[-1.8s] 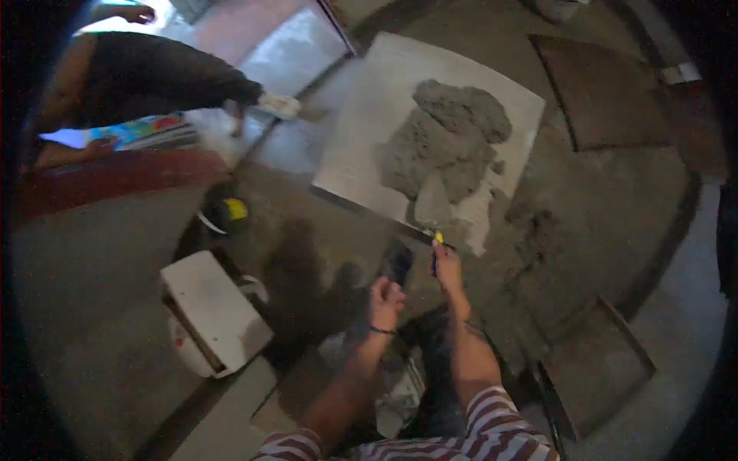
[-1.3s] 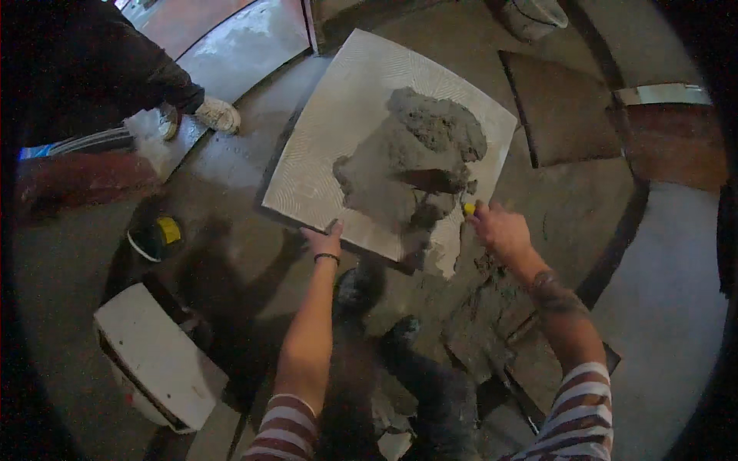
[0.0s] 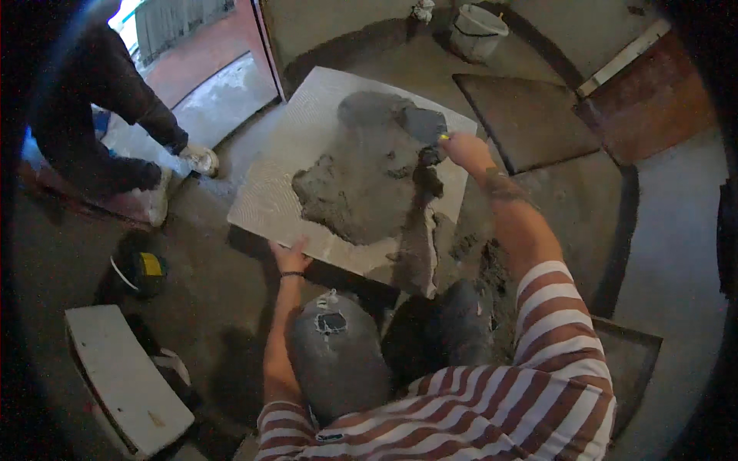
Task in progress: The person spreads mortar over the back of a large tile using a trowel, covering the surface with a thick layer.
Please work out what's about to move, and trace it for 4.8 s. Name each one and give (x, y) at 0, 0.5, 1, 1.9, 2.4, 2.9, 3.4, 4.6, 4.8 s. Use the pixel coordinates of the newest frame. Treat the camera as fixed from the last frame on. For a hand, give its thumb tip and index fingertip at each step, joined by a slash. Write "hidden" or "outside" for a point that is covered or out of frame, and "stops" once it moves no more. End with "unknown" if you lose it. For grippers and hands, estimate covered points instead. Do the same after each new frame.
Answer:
large square tile: (355, 175) (357, 173) (353, 176) (347, 185) (341, 188) (345, 179) (354, 192) (343, 181) (343, 185)
trowel with blue and yellow handle: (431, 129) (454, 153) (437, 161) (411, 212) (386, 134) (379, 118) (372, 133) (362, 93) (396, 111)
left hand: (303, 234)/(279, 227) (299, 227)/(277, 222) (298, 228)/(278, 221) (293, 233)/(275, 226) (300, 242)/(281, 234) (296, 235)/(271, 232) (296, 241)/(263, 241) stops
right hand: (445, 140)/(456, 144) (466, 157)/(477, 172) (461, 156)/(469, 171) (453, 230)/(450, 213) (408, 139)/(409, 129) (399, 117)/(415, 129) (389, 132)/(386, 146) (381, 88)/(397, 98) (414, 103)/(431, 107)

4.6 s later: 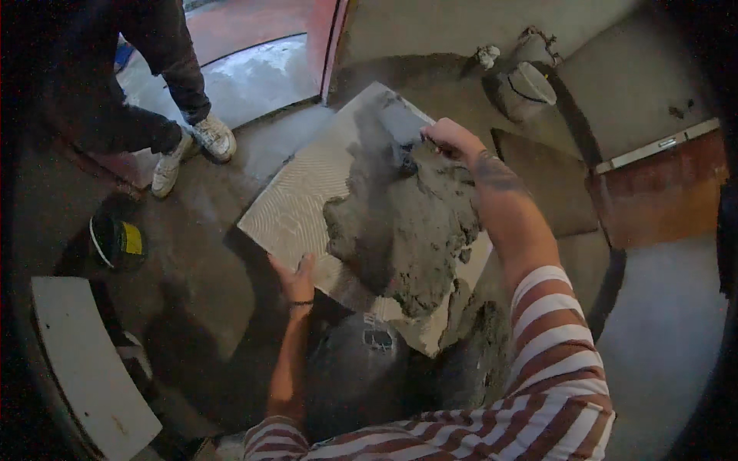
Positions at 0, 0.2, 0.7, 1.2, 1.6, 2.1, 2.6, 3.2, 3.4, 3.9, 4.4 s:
large square tile: (375, 207) (375, 210) (378, 222) (386, 223) (385, 224) (382, 225) (383, 225) (382, 227) (390, 225) (378, 230) (383, 232)
trowel with blue and yellow handle: (407, 127) (434, 152) (411, 193) (363, 227) (398, 253) (381, 252) (307, 243) (309, 240) (300, 224) (353, 254) (356, 195)
left hand: (310, 253)/(274, 248) (305, 252)/(271, 246) (305, 264)/(287, 246) (311, 260)/(295, 241) (304, 259)/(294, 242) (306, 258)/(293, 239) (297, 259)/(296, 249) stops
right hand: (426, 127)/(438, 140) (454, 150)/(466, 158) (431, 187)/(424, 203) (391, 235)/(392, 241) (437, 262)/(435, 247) (412, 252)/(425, 259) (328, 245)/(340, 250) (364, 252)/(362, 243) (344, 230)/(343, 223) (409, 259)/(401, 247) (387, 195)/(393, 194)

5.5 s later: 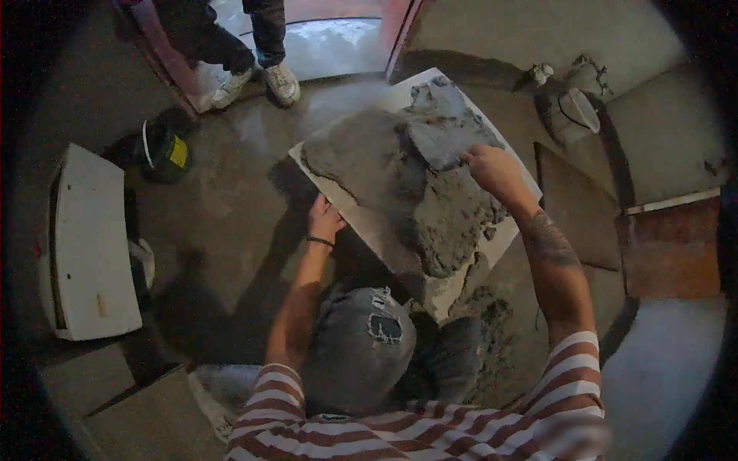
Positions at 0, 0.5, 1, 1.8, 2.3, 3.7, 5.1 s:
large square tile: (417, 182) (418, 181) (413, 180) (420, 167) (422, 174) (413, 178) (386, 172)
trowel with blue and yellow handle: (443, 148) (446, 173) (463, 168) (505, 251) (500, 319) (492, 280) (417, 256)
left hand: (339, 200)/(335, 185) (336, 198)/(334, 183) (335, 197)/(333, 183) (332, 193)/(337, 186) (331, 189)/(337, 194) (319, 193)/(320, 189) (317, 226)/(317, 219)
right hand: (468, 155)/(473, 156) (477, 175)/(480, 175) (493, 170)/(493, 170) (523, 251)/(519, 268) (502, 337)/(503, 344) (497, 316)/(505, 311) (442, 281)/(438, 290)

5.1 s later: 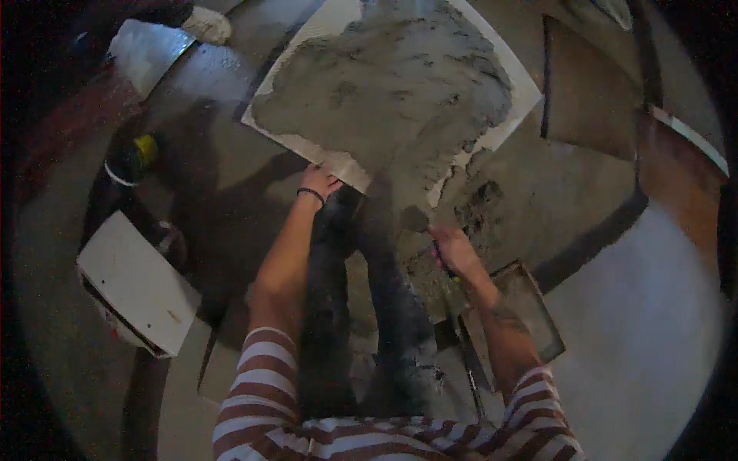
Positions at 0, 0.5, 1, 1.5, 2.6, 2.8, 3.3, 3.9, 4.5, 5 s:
large square tile: (390, 88) (388, 100) (396, 101) (385, 101) (403, 108) (415, 98) (411, 104) (407, 117) (429, 108) (419, 97)
trowel with blue and yellow handle: (417, 210) (389, 198) (371, 179) (351, 184) (447, 222) (458, 226) (456, 220) (466, 239) (539, 153) (543, 133)
left hand: (335, 165)/(334, 155) (327, 156)/(334, 148) (309, 142)/(328, 138) (302, 148)/(324, 144) (332, 153)/(327, 147) (333, 154)/(325, 148) (325, 158)/(317, 153) (313, 158)/(317, 153) (342, 162)/(330, 152) (326, 160)/(317, 149)
right hand: (434, 239)/(435, 237) (425, 214)/(425, 218) (384, 205)/(386, 200) (376, 209)/(381, 214) (470, 245)/(475, 240) (472, 258)/(476, 256) (477, 253)/(482, 249) (493, 277)/(491, 268) (560, 183)/(563, 185) (562, 163)/(565, 163)

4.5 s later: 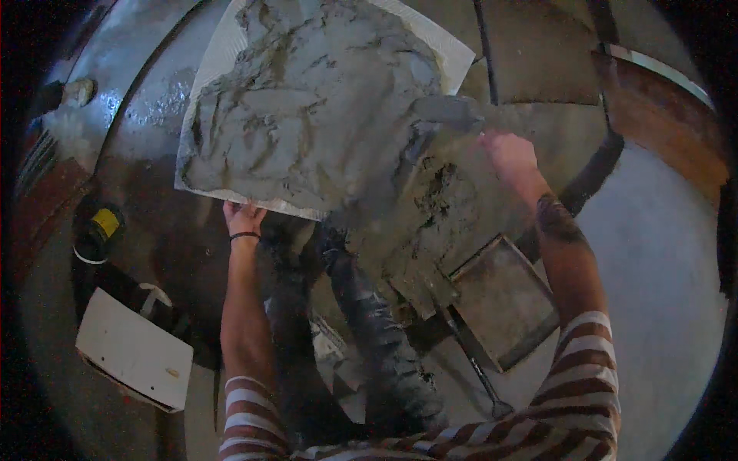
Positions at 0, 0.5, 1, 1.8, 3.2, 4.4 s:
large square tile: (321, 106) (307, 99) (313, 100) (286, 99) (273, 108) (272, 113)
trowel with blue and yellow handle: (452, 115) (450, 91) (459, 94) (293, 108) (264, 59) (236, 54)
left hand: (248, 196)/(235, 189) (231, 200)/(220, 191) (235, 201)/(225, 195) (235, 202)/(223, 191) (241, 191)/(232, 182) (240, 200)/(229, 192)
right hand: (485, 141)/(490, 142) (481, 118)/(486, 117) (483, 107)/(479, 114) (311, 104)/(311, 122) (289, 51)/(310, 39) (266, 46)/(287, 38)

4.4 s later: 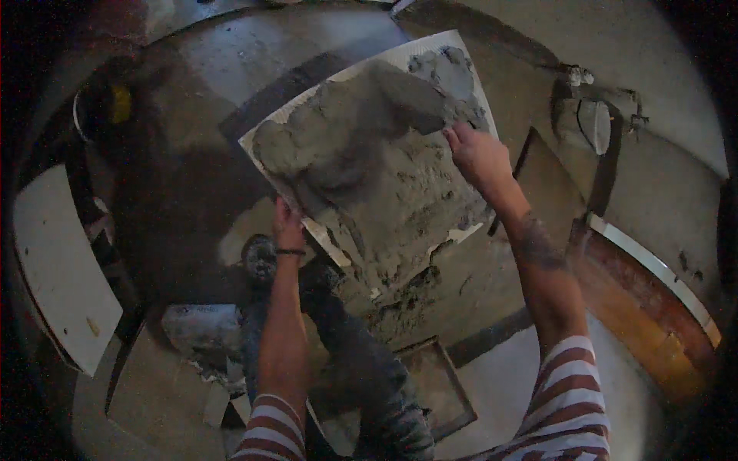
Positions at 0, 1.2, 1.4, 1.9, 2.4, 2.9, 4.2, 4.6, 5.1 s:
large square tile: (375, 159) (387, 153) (386, 152) (384, 152) (386, 150) (399, 153) (380, 153) stops
trowel with blue and yellow handle: (424, 108) (464, 97) (461, 104) (471, 108) (468, 87) (458, 121) (475, 137) (459, 98) (442, 124)
left hand: (296, 208)/(287, 193) (301, 202)/(297, 190) (298, 202)/(286, 187) (299, 202)/(288, 187) (297, 204)/(291, 192) (313, 202)/(304, 186) (299, 201)/(292, 187) (298, 205)/(291, 189) (295, 205)/(291, 193)
right hand: (455, 129)/(463, 133) (487, 121)/(489, 121) (482, 129)/(483, 125) (487, 126)/(487, 136) (480, 118)/(478, 118) (472, 150)/(480, 149) (506, 161)/(507, 168) (485, 119)/(495, 122) (477, 128)/(484, 132)

